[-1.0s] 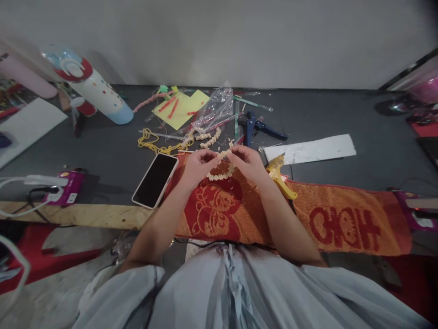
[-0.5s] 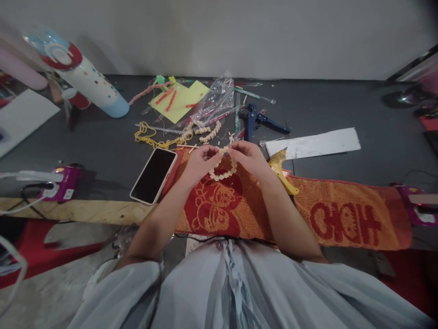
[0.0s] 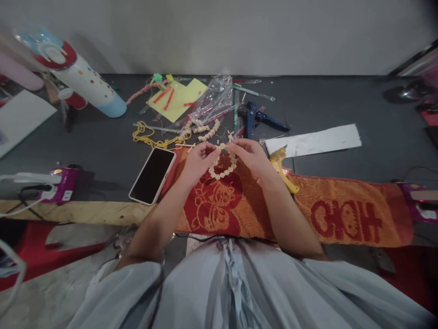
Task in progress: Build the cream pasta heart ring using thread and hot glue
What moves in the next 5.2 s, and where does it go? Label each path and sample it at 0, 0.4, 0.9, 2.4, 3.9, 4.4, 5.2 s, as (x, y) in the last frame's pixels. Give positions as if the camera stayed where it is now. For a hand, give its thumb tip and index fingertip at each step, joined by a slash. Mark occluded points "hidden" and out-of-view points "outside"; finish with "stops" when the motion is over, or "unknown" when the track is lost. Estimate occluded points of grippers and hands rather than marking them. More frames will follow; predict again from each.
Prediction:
right hand: (227, 146)/(227, 152) (224, 152)/(226, 156) (226, 149)/(227, 154) (224, 154)/(226, 158) stops

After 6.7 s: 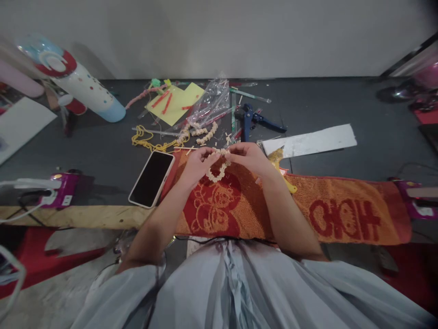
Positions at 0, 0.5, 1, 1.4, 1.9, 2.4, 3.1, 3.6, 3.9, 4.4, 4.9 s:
cream pasta heart ring: (217, 165) (215, 163) (217, 166) (218, 165) (221, 164) (220, 162) (222, 163) (218, 157) (218, 154) (223, 142) (223, 141)
left hand: (220, 154)/(216, 154) (217, 150)/(213, 152) (219, 154)/(214, 153) (216, 151)/(212, 152) (216, 152)/(212, 151) (213, 150)/(210, 151) (217, 154)/(213, 155) (210, 147)/(207, 151) (209, 144)/(206, 149) (214, 158)/(205, 130) (213, 159)/(199, 129)
right hand: (224, 157)/(227, 158) (222, 154)/(224, 155) (220, 154)/(226, 161) (219, 153)/(223, 157) (218, 154)/(223, 158) (218, 161)/(218, 152) (223, 158)/(221, 145) (226, 162)/(222, 142) (224, 164)/(221, 141) (231, 156)/(233, 128) (231, 154)/(237, 123)

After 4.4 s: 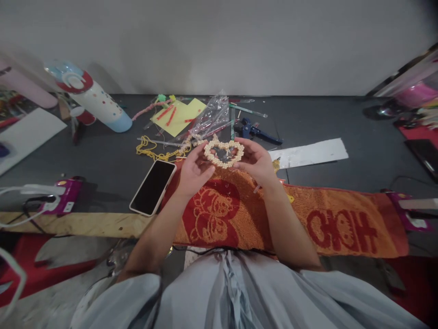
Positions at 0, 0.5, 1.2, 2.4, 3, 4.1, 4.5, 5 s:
right hand: (231, 166)/(233, 140) (231, 165)/(237, 136) (230, 163)/(237, 135) (236, 160)/(237, 136) stops

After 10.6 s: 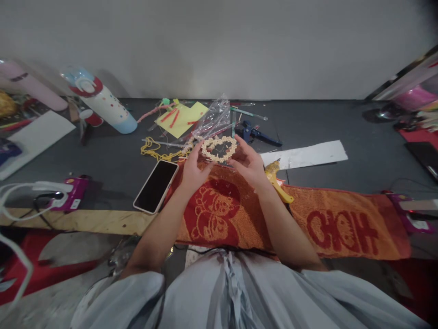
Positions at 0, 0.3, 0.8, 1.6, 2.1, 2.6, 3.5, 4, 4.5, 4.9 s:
cream pasta heart ring: (219, 149) (219, 149) (220, 149) (219, 149) (224, 156) (225, 195) (226, 191) stops
left hand: (216, 164)/(204, 141) (216, 163)/(203, 141) (216, 163)/(204, 142) (214, 161)/(203, 138) (218, 167)/(211, 146) (214, 200)/(214, 186) (209, 216)/(220, 205) (208, 217)/(220, 211) stops

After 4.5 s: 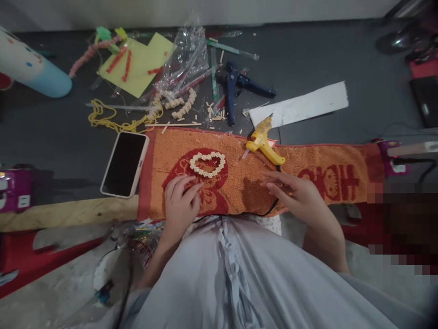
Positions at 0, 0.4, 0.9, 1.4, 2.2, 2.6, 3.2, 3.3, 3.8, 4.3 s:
left hand: (193, 192)/(204, 185) (193, 190)/(202, 183) (193, 189)/(201, 182) (192, 171)/(196, 165) (178, 137)/(180, 136) (177, 132)/(177, 133) (170, 127)/(169, 126) (168, 125)/(168, 124) (166, 125)/(167, 125) (163, 140)/(168, 136)
right hand: (267, 185)/(260, 176) (292, 187)/(276, 180) (297, 178)/(293, 173) (273, 172)/(259, 157) (317, 146)/(310, 147) (326, 149)/(322, 147) (324, 125)/(320, 125) (322, 119)/(318, 119) (318, 114)/(315, 112) (280, 97)/(267, 95)

